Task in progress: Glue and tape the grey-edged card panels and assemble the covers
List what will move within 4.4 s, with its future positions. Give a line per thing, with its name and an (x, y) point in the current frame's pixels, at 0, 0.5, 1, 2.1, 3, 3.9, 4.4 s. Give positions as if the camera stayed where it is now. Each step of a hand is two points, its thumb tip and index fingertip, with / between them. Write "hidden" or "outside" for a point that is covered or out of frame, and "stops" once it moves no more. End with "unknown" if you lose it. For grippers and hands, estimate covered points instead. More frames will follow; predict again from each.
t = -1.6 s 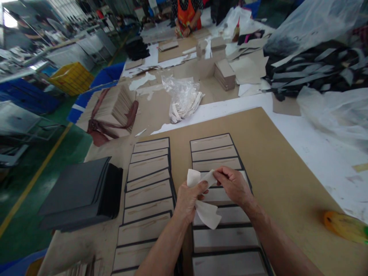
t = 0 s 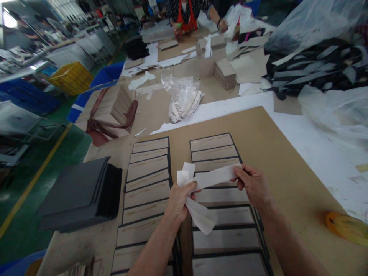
bunch of white strips: (193, 199) (190, 188) (191, 176) (198, 185) (203, 185) (202, 185) (190, 184)
white strip: (216, 176) (215, 170) (215, 165) stops
left hand: (199, 183)/(194, 181) (194, 174)/(190, 172) (195, 167)/(192, 166) (197, 174)/(201, 171) (198, 181)/(202, 171) (196, 181)/(202, 170) (192, 171)/(195, 167)
right hand: (234, 167)/(233, 173) (236, 165)/(237, 167) (233, 160)/(235, 163) (234, 160)/(237, 163) (234, 159)/(237, 163) (235, 156)/(241, 153) (244, 160)/(247, 156)

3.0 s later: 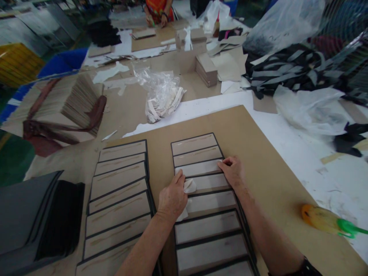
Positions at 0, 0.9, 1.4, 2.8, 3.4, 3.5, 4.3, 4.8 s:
bunch of white strips: (187, 194) (186, 194) (172, 196) (172, 196) (175, 182) stops
white strip: hidden hidden hidden (195, 171) (194, 156) stops
left hand: (181, 191)/(186, 177) (179, 190)/(185, 176) (173, 180)/(177, 175) (177, 176)/(173, 176) (177, 161)/(175, 164) stops
right hand: (219, 162)/(222, 165) (220, 159)/(226, 154) (229, 163)/(231, 158) (219, 161)/(220, 163) (217, 150)/(219, 154) (217, 150)/(219, 154) (217, 150)/(218, 154) (219, 149)/(221, 149)

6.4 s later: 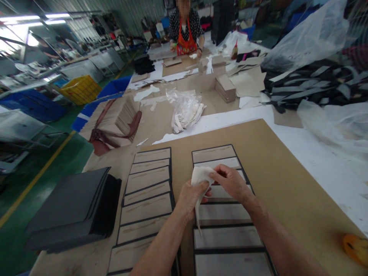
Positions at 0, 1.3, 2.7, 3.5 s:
bunch of white strips: (198, 195) (191, 168) (191, 163) (184, 161)
white strip: (204, 174) (213, 153) stops
left hand: (210, 181)/(208, 182) (198, 154)/(194, 155) (197, 152)/(192, 152) (185, 150)/(182, 148)
right hand: (210, 172)/(212, 177) (230, 148)/(233, 151) (230, 148)/(232, 150) (235, 146)/(234, 145)

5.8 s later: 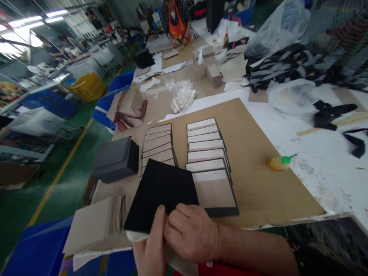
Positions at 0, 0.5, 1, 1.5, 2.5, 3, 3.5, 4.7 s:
bunch of white strips: (141, 239) (168, 208) (183, 207) (187, 206) (187, 202) (182, 207) (187, 208) (189, 199)
grey-edged card panel: (161, 198) (205, 207) (211, 195) (210, 197) (261, 199) stops
grey-edged card panel: (205, 165) (205, 165) (205, 165) (205, 165) (205, 165) (205, 165) (205, 165) (205, 180)
yellow glue bottle with green nozzle: (279, 163) (279, 163) (279, 163) (279, 163) (279, 163) (288, 153) (296, 143) (296, 143)
left hand: (163, 219)/(156, 209) (182, 195)/(183, 191) (190, 195)/(185, 191) (189, 199)/(186, 189) (192, 192)/(191, 194) (189, 200)/(185, 205) (188, 199)/(187, 199) (195, 192)/(188, 186)
right hand: (163, 237)/(164, 233) (223, 196)/(222, 185) (223, 193)/(226, 187) (226, 192)/(231, 189) (281, 184)/(291, 177) unknown

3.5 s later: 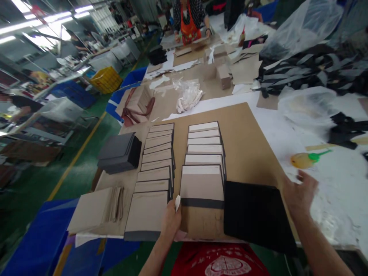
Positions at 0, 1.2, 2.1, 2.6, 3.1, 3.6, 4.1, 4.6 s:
bunch of white strips: (178, 210) (181, 201) (178, 190) (184, 188) (180, 184) (149, 176) (192, 177) (214, 193)
grey-edged card panel: (202, 186) (197, 181) (251, 208) (246, 199) (246, 199) (246, 199) (246, 199) hidden
grey-edged card panel: (204, 159) (204, 159) (204, 159) (200, 169) (194, 164) (175, 147) (229, 177) (259, 210)
left hand: (179, 202)/(179, 201) (188, 195)/(182, 188) (182, 180)/(182, 180) (184, 180)/(183, 174) (185, 179)/(179, 171) (168, 177)/(160, 162) (206, 174)/(204, 174) (221, 197)/(221, 195)
right hand: (279, 174)/(289, 168) (211, 167)/(214, 162) (271, 193)/(277, 185) (217, 169)/(220, 164) (210, 159)/(215, 163) (169, 178)/(171, 183) (250, 179)/(266, 167) (283, 209)/(286, 209)

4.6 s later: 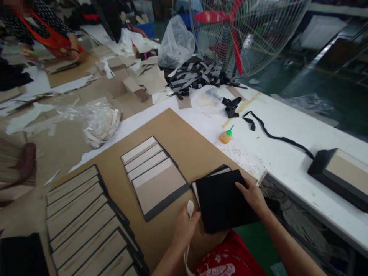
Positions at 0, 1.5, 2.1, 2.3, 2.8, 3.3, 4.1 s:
bunch of white strips: (190, 215) (141, 230) (142, 212) (141, 213) (109, 229) (90, 253) (144, 212)
grey-edged card panel: (160, 189) (212, 194) (227, 199) (227, 199) (227, 199) (227, 199) hidden
grey-edged card panel: (147, 166) (147, 166) (147, 166) (154, 180) (107, 203) (157, 212) (220, 202)
left hand: (198, 213)/(196, 210) (140, 214)/(142, 216) (142, 201)/(138, 201) (141, 202)/(138, 201) (123, 211)/(118, 218) (126, 221)/(127, 217) (146, 199)/(143, 200)
right hand: (237, 182)/(238, 180) (227, 185)/(223, 177) (186, 179)/(185, 171) (174, 177)/(175, 171) (128, 235)/(124, 226) (190, 189)/(190, 173) (195, 175)/(195, 168)

